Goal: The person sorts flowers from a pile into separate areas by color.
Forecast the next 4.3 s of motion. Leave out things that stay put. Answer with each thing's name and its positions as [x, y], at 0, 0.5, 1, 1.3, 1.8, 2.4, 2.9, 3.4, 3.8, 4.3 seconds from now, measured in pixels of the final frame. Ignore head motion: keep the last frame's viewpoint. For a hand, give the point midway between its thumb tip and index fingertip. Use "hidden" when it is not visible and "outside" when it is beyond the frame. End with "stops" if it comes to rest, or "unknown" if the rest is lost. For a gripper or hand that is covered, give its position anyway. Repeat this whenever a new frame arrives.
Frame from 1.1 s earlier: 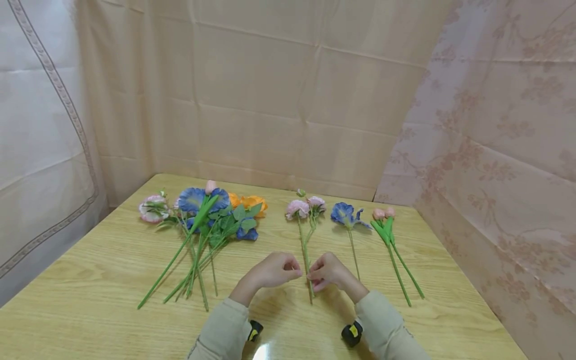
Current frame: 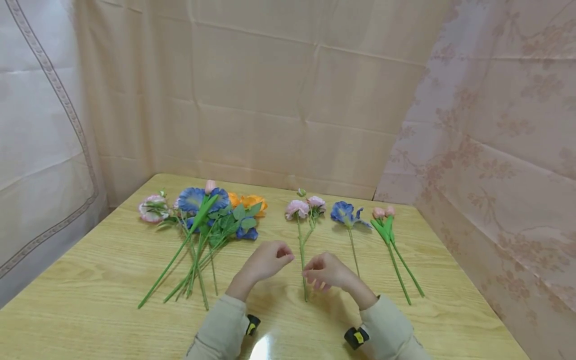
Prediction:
pink tulip with green leaves: [195, 225] [195, 225] [195, 225] [195, 225] [196, 225] [190, 221] [204, 203] [229, 196] [256, 206] [288, 220]
left hand: [293, 257] [242, 231] [188, 238] [185, 245] [183, 253] [183, 245] [201, 224] [232, 221] [265, 235] [290, 249]
right hand: [304, 273] [304, 277] [303, 281] [303, 282] [303, 285] [302, 286] [303, 286] [302, 286] [298, 276] [292, 274]

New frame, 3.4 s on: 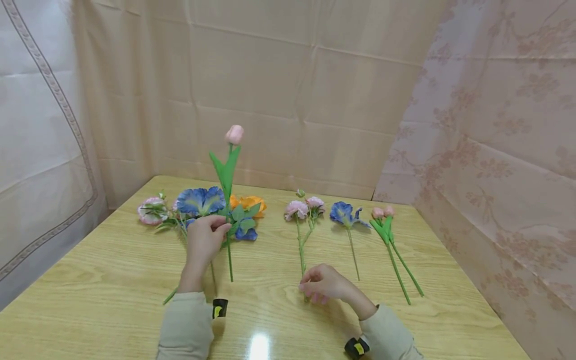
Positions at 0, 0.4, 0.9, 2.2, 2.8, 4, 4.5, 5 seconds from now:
pink tulip with green leaves: [228, 197] [254, 207] [286, 221] [325, 204] [385, 215] [374, 240] stops
left hand: [230, 222] [264, 236] [289, 250] [294, 252] [292, 254] [293, 263] [293, 263] [281, 253]
right hand: [301, 287] [298, 277] [291, 275] [326, 258] [389, 258] [392, 277] [387, 270] [371, 263]

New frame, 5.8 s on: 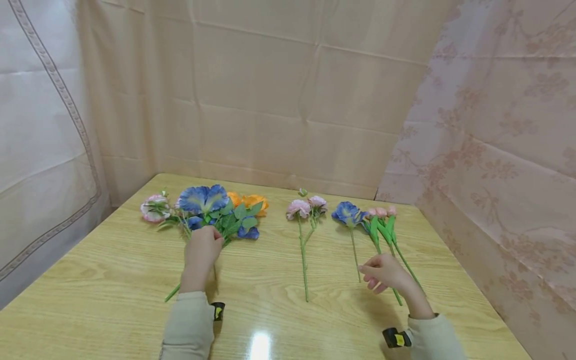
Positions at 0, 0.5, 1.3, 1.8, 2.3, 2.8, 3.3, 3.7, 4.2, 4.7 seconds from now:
blue iris flower: [204, 207] [204, 207] [203, 208] [199, 198] [210, 191] [247, 184] [296, 187] [307, 192] [311, 194] [341, 191]
left hand: [222, 242] [204, 251] [200, 255] [201, 244] [209, 238] [244, 236] [288, 249] [301, 257] stops
right hand: [360, 269] [352, 267] [351, 268] [350, 269] [349, 270] [337, 268] [305, 266] [297, 273] [306, 267] [338, 255]

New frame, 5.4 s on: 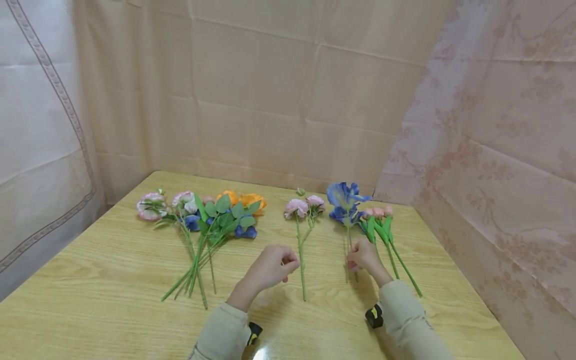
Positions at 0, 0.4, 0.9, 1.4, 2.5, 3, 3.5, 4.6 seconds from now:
left hand: [299, 266] [300, 269] [299, 270] [299, 272] [279, 259] [233, 244] [198, 258] [192, 260]
right hand: [349, 259] [352, 261] [352, 263] [349, 263] [333, 260] [331, 262] [330, 265] [329, 269]

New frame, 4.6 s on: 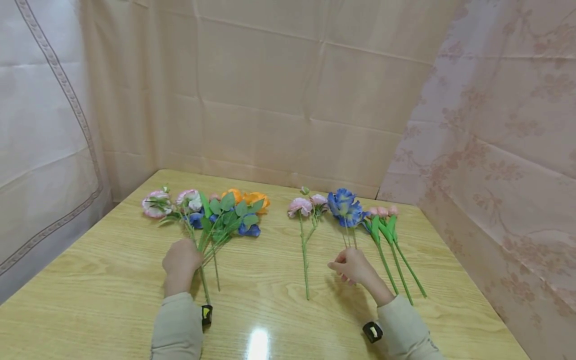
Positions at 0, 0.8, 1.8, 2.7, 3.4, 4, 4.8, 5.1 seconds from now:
pink tulip with green leaves: [206, 230] [202, 207] [233, 187] [291, 207] [299, 212] [345, 200] [383, 214] [382, 231]
left hand: [196, 257] [196, 253] [240, 242] [297, 267] [306, 271] [303, 271] stops
right hand: [332, 268] [331, 270] [326, 272] [300, 274] [306, 277] [346, 261] [395, 265] [398, 272]

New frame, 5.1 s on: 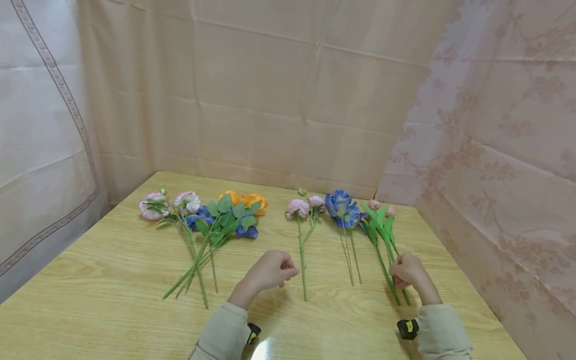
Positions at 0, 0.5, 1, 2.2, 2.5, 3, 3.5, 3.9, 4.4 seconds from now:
pink tulip with green leaves: [379, 231] [375, 239] [368, 243] stops
pink-white ranunculus stem with bud: [181, 219] [181, 219] [181, 219] [181, 219] [181, 219] [181, 219] [179, 219] [181, 213] [183, 195]
left hand: [297, 273] [297, 275] [296, 278] [215, 243] [198, 246] [193, 256] [193, 260] [187, 251] [180, 239]
right hand: [396, 273] [397, 279] [394, 281] [380, 275] [377, 275] [376, 277] [374, 277] stops

